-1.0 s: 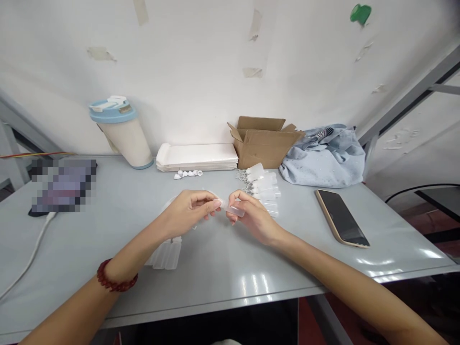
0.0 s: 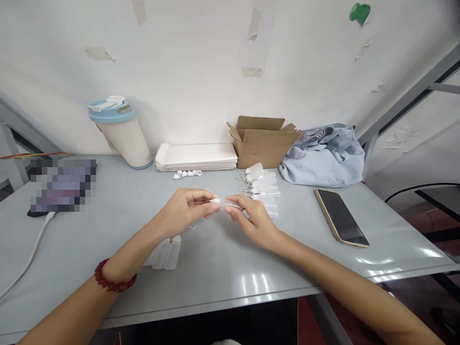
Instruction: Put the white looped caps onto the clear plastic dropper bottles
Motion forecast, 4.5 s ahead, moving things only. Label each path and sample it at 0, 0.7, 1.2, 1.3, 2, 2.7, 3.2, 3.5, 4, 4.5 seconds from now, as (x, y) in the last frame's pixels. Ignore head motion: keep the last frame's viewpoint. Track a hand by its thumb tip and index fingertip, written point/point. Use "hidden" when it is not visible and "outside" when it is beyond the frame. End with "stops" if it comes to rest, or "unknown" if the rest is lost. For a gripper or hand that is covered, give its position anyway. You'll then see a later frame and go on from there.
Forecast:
clear plastic dropper bottle: (229, 204) (226, 205) (227, 205) (228, 205) (228, 211) (229, 208) (246, 186) (252, 186) (256, 192) hidden
white bottle cap: (216, 201) (217, 204) (217, 204) (218, 204) (218, 210) (218, 208) (235, 185) (243, 184) (249, 189) hidden
left hand: (221, 204)/(219, 211) (222, 203)/(215, 216) (224, 204)/(220, 215) (223, 204)/(217, 221) (225, 207)/(217, 226) (218, 198)/(211, 216) (175, 181)/(183, 179) (176, 183)/(180, 183) (176, 186)/(173, 189) (182, 182)/(182, 178)
right hand: (227, 207)/(222, 206) (228, 204)/(224, 210) (229, 200)/(232, 213) (229, 203)/(225, 210) (227, 206)/(231, 225) (227, 207)/(226, 212) (243, 189)/(242, 186) (247, 187)/(248, 184) (256, 193)/(256, 190) (253, 194)/(250, 193)

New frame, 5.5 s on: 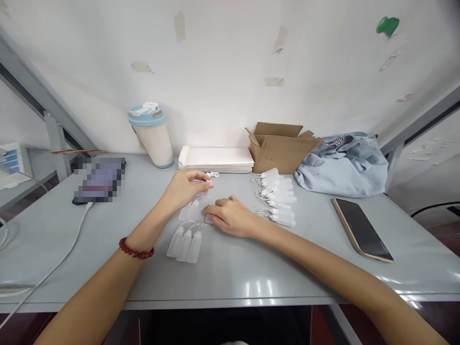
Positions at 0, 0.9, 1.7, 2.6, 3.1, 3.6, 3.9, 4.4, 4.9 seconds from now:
clear plastic dropper bottle: (209, 217) (236, 207) (241, 207) (248, 206) (249, 207) (249, 208) (250, 207) (245, 201) (247, 203)
white bottle cap: (209, 183) (231, 199) (236, 202) (239, 204) (242, 204) (242, 205) (241, 203) (238, 200) (242, 201)
left hand: (217, 183)/(211, 181) (234, 199)/(235, 195) (237, 203)/(236, 200) (240, 201)/(236, 215) (243, 202)/(239, 216) (244, 203)/(239, 218) (247, 207)/(245, 208) (242, 197)/(234, 215) (243, 205)/(244, 205)
right hand: (210, 215)/(207, 216) (246, 222)/(234, 222) (249, 216)/(243, 218) (250, 209)/(253, 208) (250, 206)/(253, 206) (251, 204)/(253, 206) (251, 201)/(253, 204) (247, 207)/(244, 202) (250, 201)/(245, 211)

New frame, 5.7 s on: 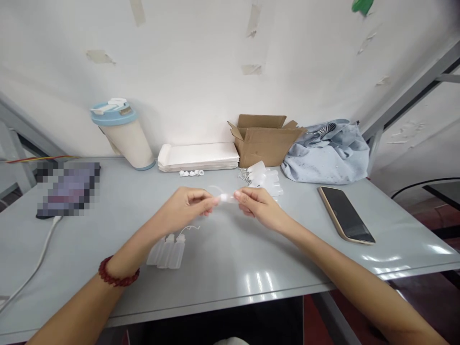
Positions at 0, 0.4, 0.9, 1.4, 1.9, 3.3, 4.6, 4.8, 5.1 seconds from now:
clear plastic dropper bottle: (234, 197) (265, 168) (267, 180) (271, 194) (272, 197) (270, 201) stops
white bottle cap: (223, 197) (253, 166) (256, 181) (261, 199) (262, 201) (257, 199) stops
clear plastic dropper bottle: (176, 252) (176, 252) (176, 252) (176, 252) (176, 252) (201, 236) (213, 218) (215, 214) (217, 213)
white bottle cap: (181, 173) (181, 173) (181, 173) (181, 173) (181, 173) (181, 173) (204, 193) (214, 200) (215, 198)
left hand: (220, 200)/(213, 214) (175, 179)/(185, 171) (178, 177)/(187, 174) (175, 176)/(184, 173) (173, 184)/(187, 173) (207, 194)/(207, 197) (208, 188)/(209, 186) (215, 193)/(215, 191) (216, 192)/(213, 184)
right hand: (234, 194)/(244, 210) (264, 169)/(258, 165) (264, 183)/(262, 181) (271, 199)/(273, 194) (269, 202)/(274, 196) (197, 265)/(199, 246) (208, 235)/(210, 228) (211, 230)/(211, 223) (214, 228)/(211, 223)

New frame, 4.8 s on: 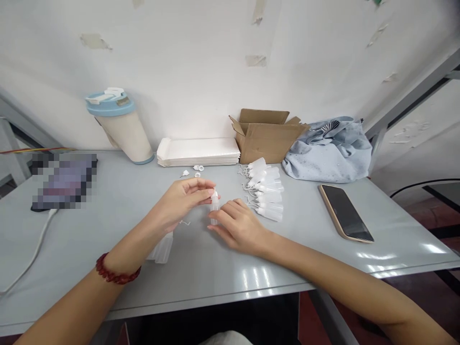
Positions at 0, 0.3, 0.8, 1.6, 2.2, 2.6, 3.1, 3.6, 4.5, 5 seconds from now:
clear plastic dropper bottle: (214, 210) (217, 209) (224, 205) (223, 209) (224, 208) (225, 207) (229, 202) (229, 199) (234, 202) (235, 198)
white bottle cap: (213, 196) (215, 193) (218, 189) (218, 193) (219, 191) (220, 191) (216, 192) (217, 199) (223, 202) (223, 199)
left hand: (215, 188)/(215, 186) (216, 187)/(213, 179) (217, 185)/(217, 180) (219, 191)/(220, 178) (219, 191)/(222, 177) (219, 190)/(222, 180) (221, 195)/(222, 194) (223, 195)/(218, 212) (226, 204)/(222, 209) (228, 200)/(225, 217)
right hand: (211, 225)/(210, 219) (214, 223)/(211, 218) (227, 219)/(232, 211) (227, 220)/(234, 213) (228, 220)/(236, 213) (229, 219)/(238, 212) (235, 201)/(240, 196) (239, 189)/(241, 193) (233, 196)/(234, 205) (236, 201)/(231, 195)

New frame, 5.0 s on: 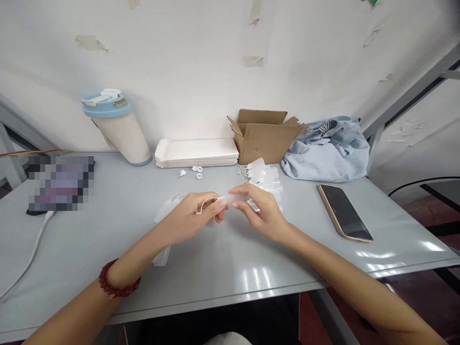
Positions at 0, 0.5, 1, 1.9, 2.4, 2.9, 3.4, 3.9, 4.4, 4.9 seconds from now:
clear plastic dropper bottle: (234, 199) (237, 202) (235, 204) (237, 205) (238, 204) (237, 205) (237, 202) (238, 200) (240, 204) (260, 171)
white bottle cap: (221, 200) (222, 202) (219, 204) (221, 206) (223, 206) (222, 205) (224, 203) (222, 202) (225, 205) (248, 170)
left hand: (227, 202)/(224, 218) (225, 201)/(219, 221) (230, 209)/(215, 224) (228, 206)/(218, 227) (227, 204)/(217, 228) (225, 205)/(210, 229) (223, 200)/(217, 225) (222, 198)/(215, 224) (226, 206)/(211, 228) (182, 177)/(187, 176)
right hand: (235, 202)/(229, 196) (236, 206)/(228, 197) (230, 215)/(228, 201) (231, 214)/(231, 203) (236, 208)/(230, 202) (232, 215)/(230, 202) (236, 202)/(228, 203) (240, 200)/(228, 199) (235, 206)/(231, 210) (255, 175)/(252, 171)

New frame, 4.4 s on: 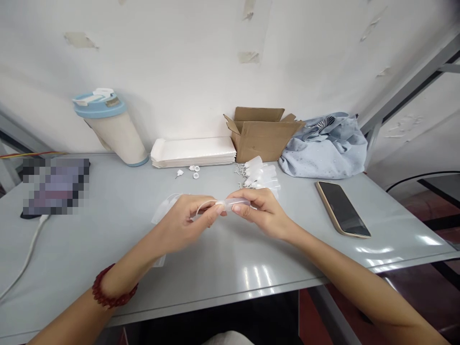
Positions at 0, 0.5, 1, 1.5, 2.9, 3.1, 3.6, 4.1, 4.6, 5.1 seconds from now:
clear plastic dropper bottle: (236, 203) (257, 170) (264, 176) stops
white bottle cap: (221, 204) (244, 168) (252, 176) (253, 178) hidden hidden hidden hidden hidden hidden
clear plastic dropper bottle: (158, 261) (158, 261) (158, 261) (158, 261) (206, 212) (216, 201) (215, 207) (223, 202) stops
white bottle cap: (180, 172) (179, 173) hidden hidden (192, 186) (199, 191) (207, 196) stops
left hand: (222, 206)/(208, 228) (178, 177)/(183, 176) (181, 179)/(186, 175) (179, 176)/(183, 177) (202, 185)/(201, 187) (204, 187)/(206, 190) (209, 193)/(213, 195) (215, 197)/(218, 198) (216, 194)/(212, 212) (217, 197)/(217, 203)
right hand: (231, 206)/(227, 210) (251, 173)/(249, 169) (266, 178)/(262, 174) (265, 179)/(259, 174) (210, 226)/(206, 220) (220, 212)/(213, 211) (226, 219)/(219, 224) (229, 201)/(231, 201) (229, 196)/(230, 196) (223, 195)/(226, 196)

